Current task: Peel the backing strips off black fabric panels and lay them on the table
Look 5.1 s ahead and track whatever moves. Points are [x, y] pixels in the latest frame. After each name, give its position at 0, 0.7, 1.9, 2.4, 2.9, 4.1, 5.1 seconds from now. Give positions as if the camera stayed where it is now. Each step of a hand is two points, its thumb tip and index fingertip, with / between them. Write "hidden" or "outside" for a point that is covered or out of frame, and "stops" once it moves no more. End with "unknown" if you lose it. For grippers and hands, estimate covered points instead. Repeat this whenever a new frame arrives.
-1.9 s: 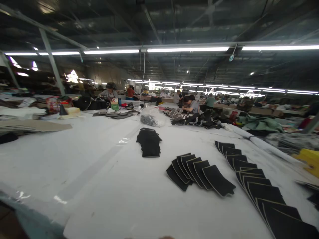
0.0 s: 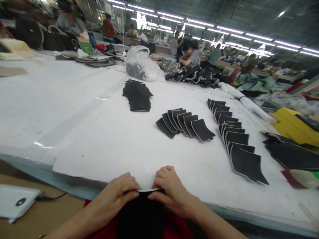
black fabric panel: [141, 215] [143, 214] [145, 178] [113, 92] [141, 107] stops
black fabric panel: [164, 129] [164, 129] [164, 129] [164, 129] hidden [143, 190] [132, 195]
left hand: [140, 191]/[141, 202] [141, 189]/[138, 200] [140, 178]/[136, 184] [113, 102]/[116, 97] [141, 127]/[144, 122] [138, 173]/[138, 178] [139, 170]/[139, 173]
right hand: [146, 199]/[154, 194] [156, 199]/[157, 192] [153, 167]/[158, 175] [160, 134]/[163, 130] unknown

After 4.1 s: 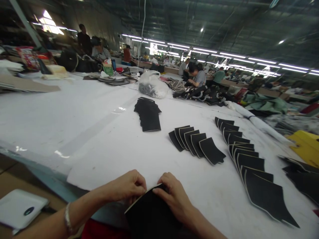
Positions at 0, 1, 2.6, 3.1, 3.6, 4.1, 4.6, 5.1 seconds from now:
black fabric panel: [150, 214] [139, 218] hidden [148, 237] [148, 236] outside outside outside
right hand: [157, 190]/[158, 188] [144, 229]/[154, 217] [153, 205]/[157, 202] [151, 213]/[155, 213] [154, 206]/[157, 210] [154, 205]/[156, 210] [153, 207]/[157, 213] [151, 212]/[155, 219]

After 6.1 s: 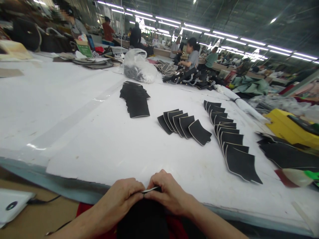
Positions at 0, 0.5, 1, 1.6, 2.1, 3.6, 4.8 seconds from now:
black fabric panel: [143, 216] [146, 201] [131, 145] [137, 111] [137, 114] stops
black fabric panel: [163, 125] [163, 125] [163, 125] [164, 119] [144, 172] [129, 229] [130, 226]
left hand: [144, 192]/[144, 202] [144, 189]/[134, 199] [120, 135]/[121, 138] [145, 119]/[146, 119] [142, 153]/[142, 161] [129, 201]/[126, 208] [123, 201]/[126, 209]
right hand: [146, 196]/[150, 196] [152, 188]/[156, 193] [156, 139]/[152, 140] [166, 127]/[162, 128] [152, 154]/[155, 142] [136, 205]/[137, 206] [138, 200]/[136, 203]

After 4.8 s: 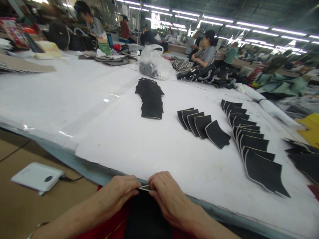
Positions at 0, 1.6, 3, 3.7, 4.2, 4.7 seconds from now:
black fabric panel: [145, 213] [154, 211] [151, 133] [151, 108] stops
black fabric panel: [182, 118] [182, 118] [182, 118] [186, 114] [161, 151] [145, 201]
left hand: [138, 189]/[140, 198] [149, 185]/[148, 196] [148, 121]/[148, 129] [151, 122]/[152, 121] [163, 143]/[160, 144] [148, 181]/[139, 190]
right hand: [153, 191]/[151, 194] [161, 195]/[165, 194] [167, 129]/[168, 139] [174, 122]/[177, 119] [160, 153]/[156, 149] [157, 197]/[155, 185]

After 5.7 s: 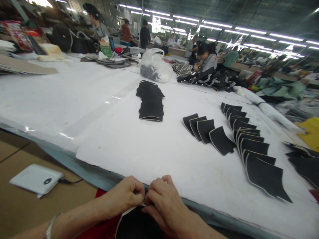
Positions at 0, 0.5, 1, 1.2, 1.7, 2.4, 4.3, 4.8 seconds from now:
black fabric panel: [137, 224] [136, 230] [141, 230] [144, 231] [148, 234] [158, 233] [144, 103] [141, 106]
left hand: [141, 199]/[139, 207] [151, 195]/[143, 209] [139, 208]/[140, 217] [142, 209]/[139, 221] [147, 207]/[146, 219] [148, 209]/[150, 220] [151, 123]/[152, 109] [163, 147]/[164, 144]
right hand: [143, 209]/[148, 205] [152, 216]/[151, 216] [152, 207]/[149, 209] [152, 208]/[150, 210] [152, 209]/[153, 211] [165, 216]/[167, 217] unknown

